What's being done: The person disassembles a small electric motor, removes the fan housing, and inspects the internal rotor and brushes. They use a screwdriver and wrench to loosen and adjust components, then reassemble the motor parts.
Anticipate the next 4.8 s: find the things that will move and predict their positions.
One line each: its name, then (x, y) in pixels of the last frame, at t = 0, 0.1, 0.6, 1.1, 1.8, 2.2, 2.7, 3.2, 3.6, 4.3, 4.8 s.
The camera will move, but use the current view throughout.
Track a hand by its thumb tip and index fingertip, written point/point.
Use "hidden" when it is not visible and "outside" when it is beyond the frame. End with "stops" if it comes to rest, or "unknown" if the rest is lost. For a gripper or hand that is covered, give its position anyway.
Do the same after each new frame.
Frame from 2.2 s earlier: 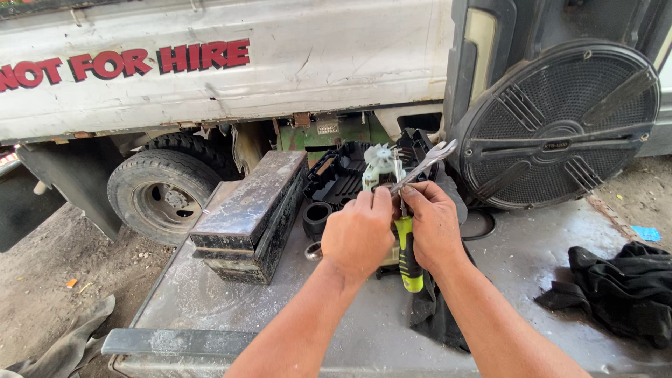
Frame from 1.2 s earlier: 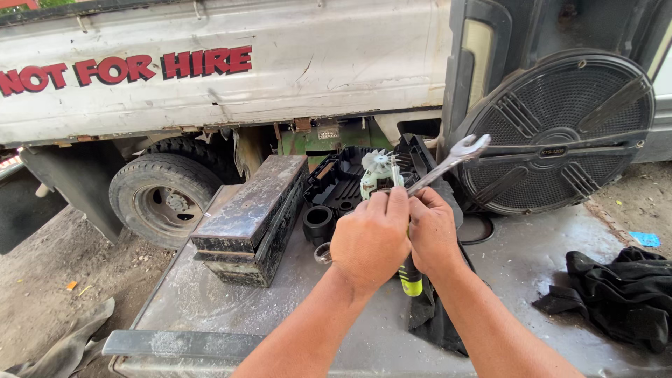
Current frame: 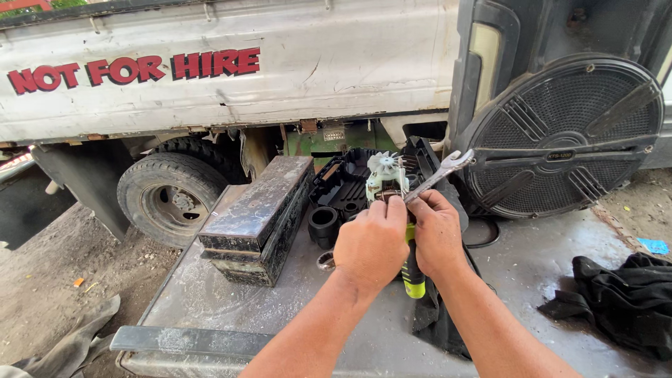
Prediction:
metal combination wrench: (399, 206) (403, 206) (410, 204) (385, 210) (385, 205) (319, 202) (332, 236) (315, 241) (315, 241) hidden hidden
green and black screwdriver: (411, 233) (412, 232) (414, 259) (406, 231) (404, 231) (407, 227) (404, 226) (396, 217) (381, 212) (353, 177) (353, 177)
left hand: (395, 228)/(392, 210) (398, 227)/(397, 207) (399, 225)/(397, 209) (389, 223)/(385, 214) (386, 222)/(383, 213) (324, 213)/(317, 203) (339, 244)/(333, 232) (393, 212)/(383, 204) (379, 231)/(376, 199) (368, 171)/(368, 171) (368, 174)/(365, 172)
right hand: (410, 199)/(407, 198) (411, 198)/(408, 195) (413, 200)/(409, 198) (412, 198)/(408, 199) (409, 196)/(406, 198) (413, 191)/(409, 192) (412, 189)/(409, 191) (414, 180)/(412, 181) (405, 183)/(402, 183) (393, 185)/(389, 178) (390, 189)/(388, 180)

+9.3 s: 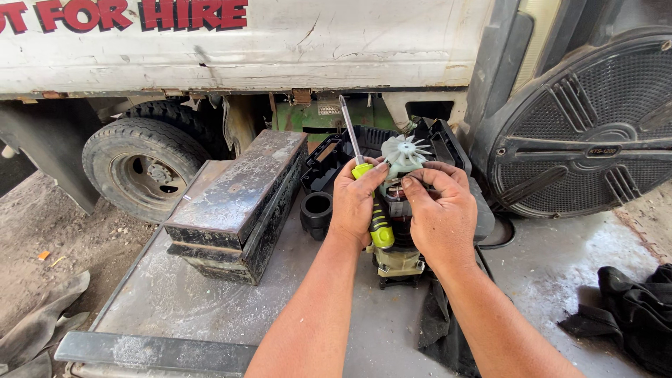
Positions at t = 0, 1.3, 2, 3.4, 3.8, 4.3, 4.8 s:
green and black screwdriver: (362, 170) (362, 172) (331, 227) (351, 167) (362, 175) stops
electric motor and pump assembly with white fan: (400, 208) (402, 212) (402, 218) (403, 197) (398, 189) stops
left hand: (383, 166)/(379, 164) (383, 166)/(378, 165) (346, 223)/(330, 214) (358, 179)/(348, 153) (376, 172)/(369, 155) (382, 181)/(377, 160) (385, 183)/(377, 163)
right hand: (407, 181)/(409, 176) (428, 190)/(433, 169) (429, 251)/(436, 219) (406, 159)/(403, 151) (410, 159)/(407, 142) (416, 179)/(409, 149) (417, 176)/(414, 151)

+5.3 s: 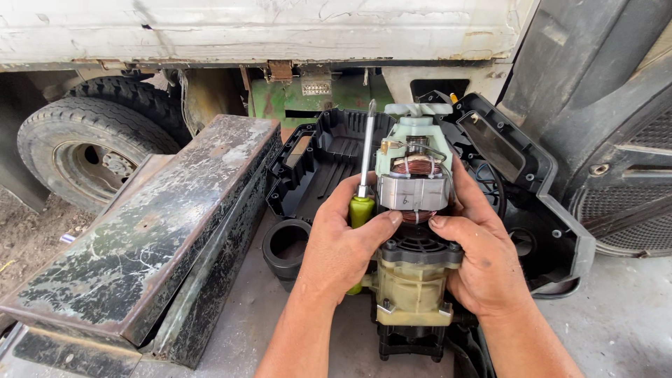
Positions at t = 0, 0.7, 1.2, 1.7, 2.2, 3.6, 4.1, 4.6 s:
green and black screwdriver: (362, 206) (347, 202) (346, 212) (351, 269) stops
electric motor and pump assembly with white fan: (417, 225) (421, 228) (420, 226) (413, 230) (422, 237) (424, 238) (420, 241) (425, 237)
left hand: (394, 217)/(385, 183) (364, 201)/(362, 179) (350, 206)/(348, 194) (361, 186)/(353, 153) (405, 173)/(399, 152) (408, 195)/(396, 164) (402, 196)/(396, 162) (422, 191)/(397, 161)
right hand: (438, 225)/(441, 158) (451, 206)/(450, 164) (448, 207)/(448, 164) (462, 205)/(441, 170) (467, 205)/(450, 171) (445, 220)/(452, 172) (448, 223)/(451, 172) (455, 217)/(452, 171)

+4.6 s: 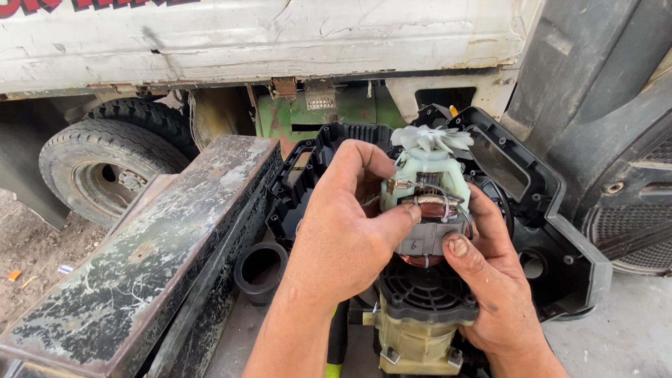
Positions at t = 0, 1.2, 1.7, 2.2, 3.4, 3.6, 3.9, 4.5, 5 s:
electric motor and pump assembly with white fan: (424, 258) (447, 247) (458, 258) (453, 254) (457, 271) (457, 276) (455, 278) (458, 280) (469, 278)
left hand: (417, 210)/(389, 176) (449, 196)/(436, 192) (410, 207)/(421, 170) (441, 223)/(441, 162) (438, 230)/(436, 198) (437, 240)/(430, 207) (417, 193)/(412, 150) (408, 157)/(426, 138) (419, 149)/(434, 139)
right hand: (456, 235)/(453, 182) (428, 263)/(487, 178) (467, 262)/(461, 203) (477, 259)/(468, 186) (506, 269)/(480, 200) (504, 269)/(484, 203) (501, 276)/(483, 209) (519, 274)/(501, 212) (532, 265)/(517, 207)

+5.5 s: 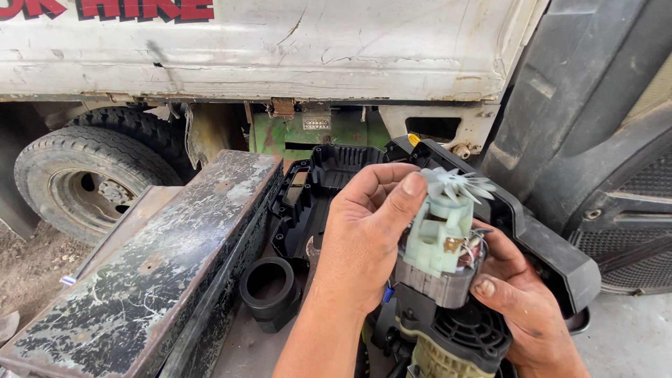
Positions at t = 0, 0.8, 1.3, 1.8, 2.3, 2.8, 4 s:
electric motor and pump assembly with white fan: (443, 293) (447, 353) outside outside outside outside (436, 369)
left hand: (415, 179)/(421, 175) (443, 251)/(417, 202) (421, 276)/(403, 216) (441, 304)/(412, 223) (485, 359)/(465, 227) (438, 328)/(461, 238) (448, 291)/(427, 240)
right hand: (485, 279)/(468, 229) (410, 328)/(434, 232) (395, 339)/(454, 236) (388, 347)/(442, 253) (386, 351)/(450, 249) (379, 345)/(455, 247) (384, 349)/(454, 243)

